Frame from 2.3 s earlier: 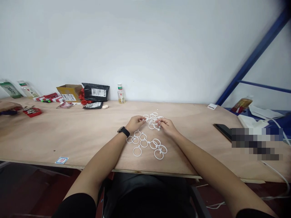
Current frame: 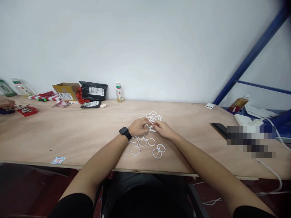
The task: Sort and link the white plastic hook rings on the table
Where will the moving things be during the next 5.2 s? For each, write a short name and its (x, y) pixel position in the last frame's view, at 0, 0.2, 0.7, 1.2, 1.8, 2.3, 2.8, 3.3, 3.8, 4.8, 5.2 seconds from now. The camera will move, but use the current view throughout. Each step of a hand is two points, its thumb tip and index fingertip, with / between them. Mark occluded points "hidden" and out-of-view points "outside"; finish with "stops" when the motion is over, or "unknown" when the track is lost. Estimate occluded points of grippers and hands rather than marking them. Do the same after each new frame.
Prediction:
white plastic hook ring: (161, 148) (161, 148) (161, 148) (161, 148) (161, 148) (161, 148) (161, 148) (161, 148) (158, 145) (156, 137) (156, 130)
white plastic hook ring: (151, 142) (151, 142) (151, 140) (158, 130) (156, 129) (156, 126) (159, 124) hidden hidden hidden hidden
white plastic hook ring: (141, 136) (141, 136) (141, 136) (141, 136) (141, 136) (141, 136) (141, 136) (141, 136) (141, 136) (145, 124) (145, 124)
left hand: (147, 129)/(153, 125) (152, 128)/(155, 126) (143, 116)/(144, 115) (147, 119)/(147, 119) (142, 120)/(144, 121) (142, 120)/(145, 122) (140, 120)/(144, 122) (142, 121)/(146, 117) (142, 132)/(143, 132) (145, 119)/(144, 117) (144, 118)/(145, 116)
right hand: (154, 126)/(154, 128) (153, 123)/(153, 125) (149, 143)/(147, 138) (153, 128)/(151, 126) (154, 125)/(154, 124) (156, 124)/(155, 123) (161, 123)/(158, 122) (154, 126)/(152, 121) (157, 139)/(153, 139) (153, 135)/(153, 134) (154, 128)/(151, 126)

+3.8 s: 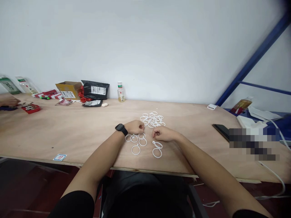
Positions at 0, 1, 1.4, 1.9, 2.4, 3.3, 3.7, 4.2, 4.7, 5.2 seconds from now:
white plastic hook ring: (158, 145) (156, 136) (157, 129) (154, 129) (155, 131) hidden hidden hidden hidden hidden
white plastic hook ring: (143, 142) (143, 142) (143, 142) (143, 142) (143, 142) (143, 142) (143, 142) (149, 131) (156, 125) hidden
white plastic hook ring: (141, 135) (145, 124) (145, 124) (144, 124) (145, 125) (144, 123) (144, 124) hidden hidden hidden
white plastic hook ring: (137, 133) (137, 133) (137, 133) (137, 133) (137, 133) (137, 133) (137, 133) (137, 133) (138, 132) (142, 126)
left hand: (142, 131)/(143, 132) (145, 118)/(145, 116) (145, 118)/(145, 116) (144, 119)/(146, 117) (144, 119)/(146, 118) (141, 120)/(145, 119) (141, 119)/(145, 120) (141, 123)/(143, 123) (141, 130)/(140, 129) (142, 124)/(145, 121)
right hand: (157, 139)/(153, 138) (153, 135)/(153, 134) (154, 128)/(152, 125) (154, 126)/(153, 125) (158, 127)/(154, 127) (157, 123)/(154, 118) (148, 133)/(145, 129) (151, 131)/(149, 128) (154, 123)/(154, 122) (158, 118)/(156, 120)

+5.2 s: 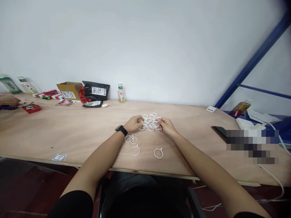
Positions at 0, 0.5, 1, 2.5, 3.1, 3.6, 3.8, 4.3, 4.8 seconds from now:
white plastic hook ring: (158, 153) (158, 153) (158, 153) (152, 136) (152, 135) (154, 132) stops
white plastic hook ring: (128, 139) (128, 139) (128, 139) (128, 139) (140, 134) (143, 126) stops
left hand: (142, 125)/(144, 122) (142, 124)/(146, 123) (142, 124)/(146, 125) (141, 132)/(141, 128) (139, 133)/(138, 133) (147, 123)/(145, 121) (147, 122)/(146, 119) (142, 121)/(145, 121) (141, 120)/(145, 121)
right hand: (157, 119)/(156, 121) (158, 122)/(155, 121) (161, 124)/(157, 124) (151, 137)/(151, 138) (153, 135)/(148, 131) (153, 130)/(150, 126) (154, 129)/(150, 126) (154, 126)/(151, 124) (157, 127)/(154, 127)

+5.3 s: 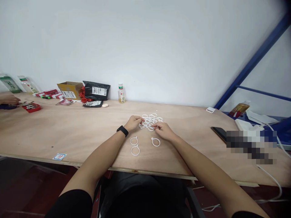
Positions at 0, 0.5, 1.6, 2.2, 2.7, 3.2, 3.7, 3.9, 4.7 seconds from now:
pile of white plastic rings: (151, 121) (151, 121) (151, 121) (151, 121) (151, 121) (151, 121) (152, 122) (150, 122) (147, 117)
white plastic hook ring: (135, 151) (135, 151) (135, 151) (135, 151) (145, 130) hidden hidden hidden hidden
white plastic hook ring: (156, 142) (156, 142) (155, 133) hidden hidden hidden hidden hidden hidden
white plastic hook ring: (134, 141) (134, 141) (143, 126) hidden hidden hidden hidden hidden hidden
left hand: (140, 121)/(145, 122) (141, 121)/(145, 121) (147, 126)/(145, 126) (142, 120)/(145, 120) (140, 120)/(143, 121) (140, 122)/(145, 121) (144, 125)/(147, 124) (148, 129)/(147, 120) (148, 126)/(147, 112)
right hand: (156, 128)/(151, 127) (152, 142)/(150, 140) (152, 131)/(154, 129) (143, 145)/(136, 142) (148, 130)/(147, 129) (156, 123)/(156, 122) (160, 124)/(157, 122) (158, 124)/(154, 119) (145, 121)/(144, 113)

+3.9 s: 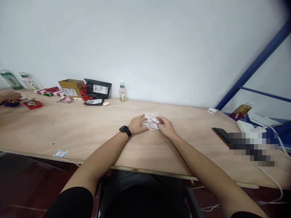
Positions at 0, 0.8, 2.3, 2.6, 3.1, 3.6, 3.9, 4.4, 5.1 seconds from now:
pile of white plastic rings: (151, 121) (148, 115) stops
white plastic hook ring: hidden hidden (149, 127) (149, 126) (150, 126) (150, 129) (146, 136) (146, 136) (156, 126)
left hand: (148, 129)/(148, 119) (149, 125)/(147, 111) (151, 124)/(152, 124) (150, 125)/(150, 124) (151, 124)/(151, 124) (143, 121)/(145, 119) (142, 123)/(142, 119) (140, 119)/(142, 115) (141, 119)/(144, 114)
right hand: (158, 123)/(155, 118) (145, 120)/(145, 112) (151, 123)/(150, 122) (150, 124)/(149, 124) (151, 123)/(151, 124) (149, 128)/(148, 128) (147, 131)/(145, 130) (149, 128)/(147, 127) (154, 128)/(155, 127)

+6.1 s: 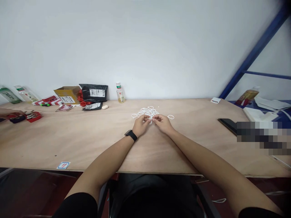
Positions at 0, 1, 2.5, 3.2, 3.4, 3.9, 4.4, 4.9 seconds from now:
white plastic hook ring: (151, 120) hidden (172, 116) stops
white plastic hook ring: (134, 116) hidden (151, 121) (168, 115) (168, 116) (171, 119) stops
left hand: (151, 120)/(150, 118) (140, 119)/(140, 117) (151, 121)/(151, 122) (143, 122)/(143, 121) (143, 121)/(143, 122) (149, 120)/(149, 121) (152, 121)/(151, 121) (152, 122)/(151, 123)
right hand: (152, 119)/(152, 119) (166, 117)/(164, 117) (153, 121)/(151, 121) (166, 113)/(167, 116) (165, 114)/(165, 114) (153, 121)/(151, 119) (153, 121)/(151, 120) (153, 121)/(151, 122)

